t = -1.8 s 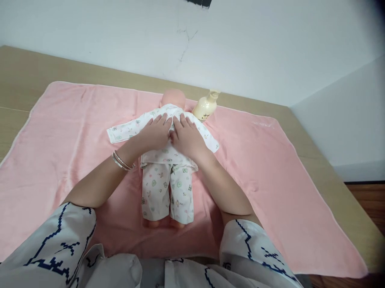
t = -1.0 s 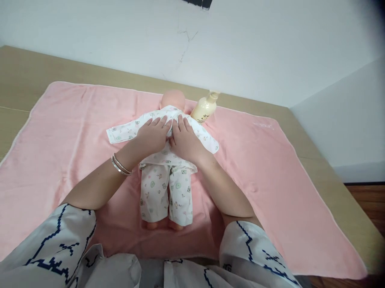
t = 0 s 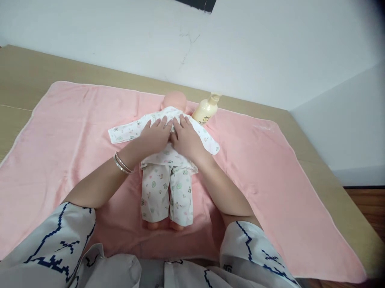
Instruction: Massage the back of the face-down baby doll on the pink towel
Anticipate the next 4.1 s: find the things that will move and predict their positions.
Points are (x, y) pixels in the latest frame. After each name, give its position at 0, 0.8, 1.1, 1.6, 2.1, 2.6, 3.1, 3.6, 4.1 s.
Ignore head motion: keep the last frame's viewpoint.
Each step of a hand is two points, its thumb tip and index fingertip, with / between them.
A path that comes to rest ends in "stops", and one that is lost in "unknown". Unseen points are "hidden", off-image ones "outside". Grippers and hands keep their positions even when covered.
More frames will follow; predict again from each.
left hand: (168, 136)/(171, 122) (171, 130)/(170, 117) (169, 137)/(173, 122) (171, 125)/(171, 114) (172, 121)/(171, 114) (170, 122)/(170, 114) (170, 122)/(171, 115) (170, 125)/(172, 126) (189, 84)/(205, 92)
right hand: (173, 133)/(173, 119) (175, 128)/(175, 116) (174, 136)/(175, 121) (178, 123)/(176, 110) (175, 124)/(172, 113) (173, 125)/(171, 112) (171, 126)/(169, 115) (173, 128)/(169, 122) (215, 99)/(215, 84)

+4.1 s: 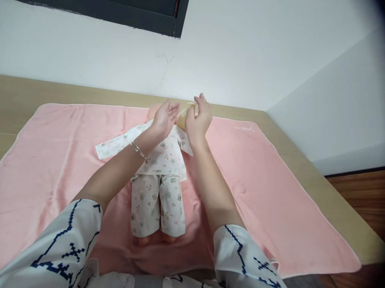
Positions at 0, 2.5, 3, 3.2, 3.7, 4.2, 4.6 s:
baby doll in white patterned pajamas: (159, 166) (159, 166) (159, 166) (159, 166) (159, 166) (149, 171) (149, 168)
right hand: (191, 110)/(190, 98) (107, 260)/(104, 201) (100, 270)/(93, 217) (98, 261)/(89, 210) (144, 147)/(137, 136) (156, 138)/(160, 127) (155, 139)/(155, 129)

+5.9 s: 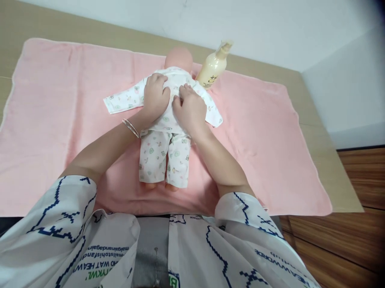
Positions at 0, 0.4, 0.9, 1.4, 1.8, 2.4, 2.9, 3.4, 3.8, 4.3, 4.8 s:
right hand: (174, 92)/(176, 86) (173, 91)/(177, 78) (177, 90)/(177, 76) (177, 91)/(177, 76) (177, 90)/(177, 79) (177, 89)/(178, 77) (177, 90)/(177, 80) (178, 88)/(176, 81) (176, 88)/(178, 74) (175, 92)/(177, 78) (175, 91)/(180, 76)

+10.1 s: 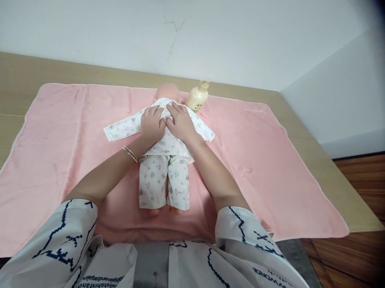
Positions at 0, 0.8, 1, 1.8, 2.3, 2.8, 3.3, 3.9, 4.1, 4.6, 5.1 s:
left hand: (162, 118)/(164, 109) (164, 117)/(165, 108) (165, 115)/(165, 107) (163, 119)/(165, 108) (163, 119)/(166, 113) (164, 120)/(167, 112) (163, 122)/(166, 112) (164, 122)/(168, 115) (162, 124)/(167, 118) (163, 116)/(162, 107) (163, 117)/(164, 109)

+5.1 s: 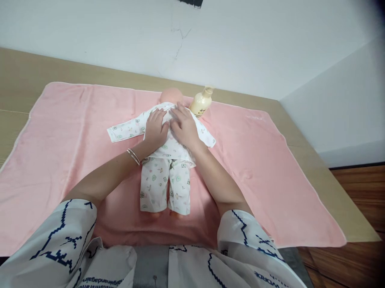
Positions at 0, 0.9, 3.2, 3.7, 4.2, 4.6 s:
left hand: (167, 120)/(168, 112) (186, 81)/(193, 85) (207, 148)/(220, 148) (140, 110)/(195, 107) unknown
right hand: (173, 120)/(169, 109) (205, 100)/(210, 78) unknown

